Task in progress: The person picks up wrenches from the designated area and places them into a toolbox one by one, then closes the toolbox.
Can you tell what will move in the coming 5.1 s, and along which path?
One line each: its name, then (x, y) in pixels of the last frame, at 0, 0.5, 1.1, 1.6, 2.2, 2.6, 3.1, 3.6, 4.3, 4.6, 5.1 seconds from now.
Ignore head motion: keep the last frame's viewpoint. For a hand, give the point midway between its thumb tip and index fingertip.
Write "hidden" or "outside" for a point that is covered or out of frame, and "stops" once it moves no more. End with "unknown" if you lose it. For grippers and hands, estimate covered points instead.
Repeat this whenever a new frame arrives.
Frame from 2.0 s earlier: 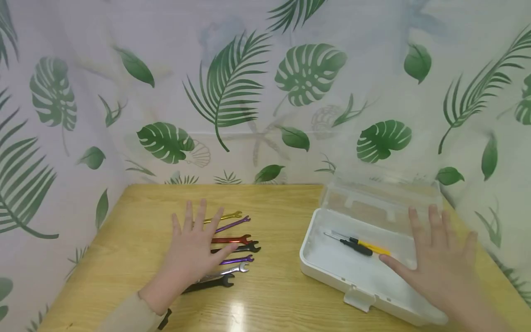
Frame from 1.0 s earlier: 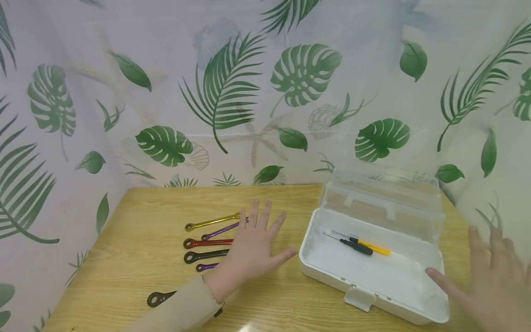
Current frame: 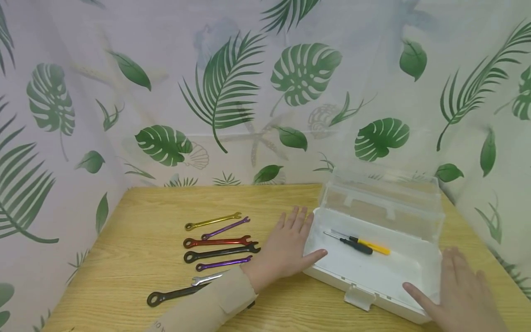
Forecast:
white toolbox with clear lid: (375, 243) (375, 244) (368, 243) (357, 241) (346, 240) (340, 239) (332, 239) (328, 239) stops
right hand: (421, 256) (419, 259) (411, 260) (405, 253) (394, 245) (388, 245) (382, 246) stops

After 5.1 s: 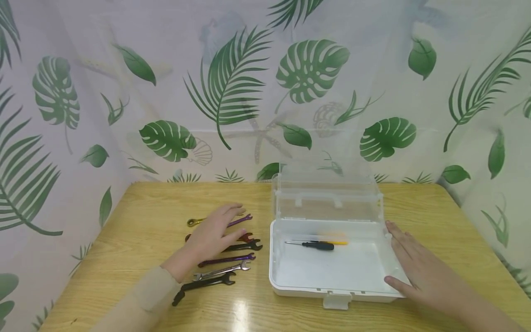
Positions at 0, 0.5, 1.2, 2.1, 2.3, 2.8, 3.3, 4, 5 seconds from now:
gold wrench: (215, 218) (215, 218) (215, 218) (215, 218) (215, 218) (217, 217) (217, 217) (220, 216) (247, 206)
left hand: (257, 214) (242, 205) (227, 200) (226, 212) (225, 213) (226, 214) (226, 215) (228, 213) (250, 205)

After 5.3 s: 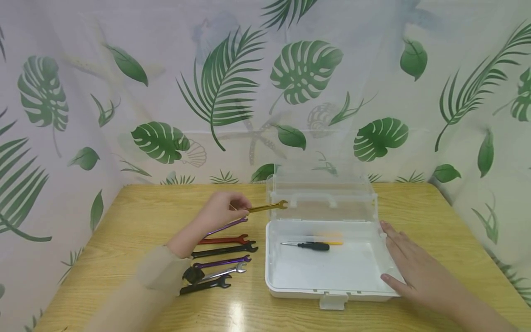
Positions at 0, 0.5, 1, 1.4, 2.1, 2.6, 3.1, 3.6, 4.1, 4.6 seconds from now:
gold wrench: (256, 209) (281, 211) (304, 217) (316, 223) (318, 234) stops
left hand: (259, 208) (281, 209) (302, 213) (313, 217) (316, 227) (315, 223) (311, 219) (298, 211) (278, 207) (259, 208)

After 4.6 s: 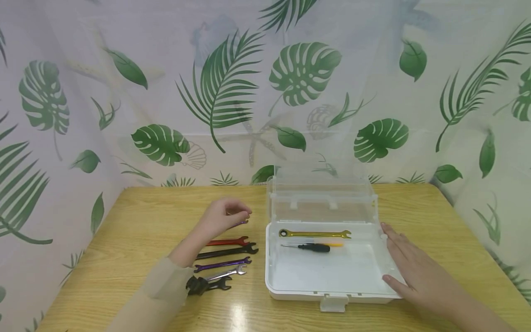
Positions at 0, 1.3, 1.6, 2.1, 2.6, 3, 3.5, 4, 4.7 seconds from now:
small purple wrench: (222, 229) (222, 229) (222, 229) (225, 227) (225, 227) (225, 227) (224, 226) (224, 219) (237, 208)
left hand: (259, 210) (235, 216) (237, 219) (237, 221) (237, 223) (237, 224) (236, 221) (236, 215) (246, 207)

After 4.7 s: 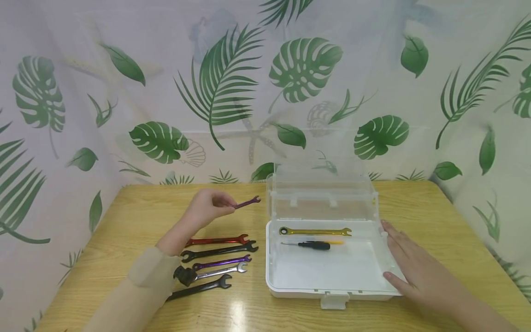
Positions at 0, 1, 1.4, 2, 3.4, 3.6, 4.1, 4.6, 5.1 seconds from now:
small purple wrench: (236, 207) (286, 215) (302, 218) (321, 228) (324, 237) stops
left hand: (246, 205) (290, 211) (305, 213) (322, 223) (321, 223) (316, 221) (305, 216) (283, 215) (260, 213)

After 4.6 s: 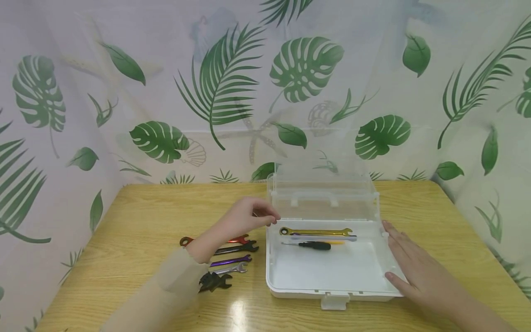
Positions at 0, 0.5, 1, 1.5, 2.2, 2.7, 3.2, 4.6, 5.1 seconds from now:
red wrench: (215, 241) (215, 241) (215, 241) (215, 241) (215, 241) (216, 240) (216, 239) (219, 236) (221, 225)
left hand: (284, 215) (260, 213) (245, 215) (240, 222) (238, 232) (236, 232) (237, 234) (237, 229) (240, 219)

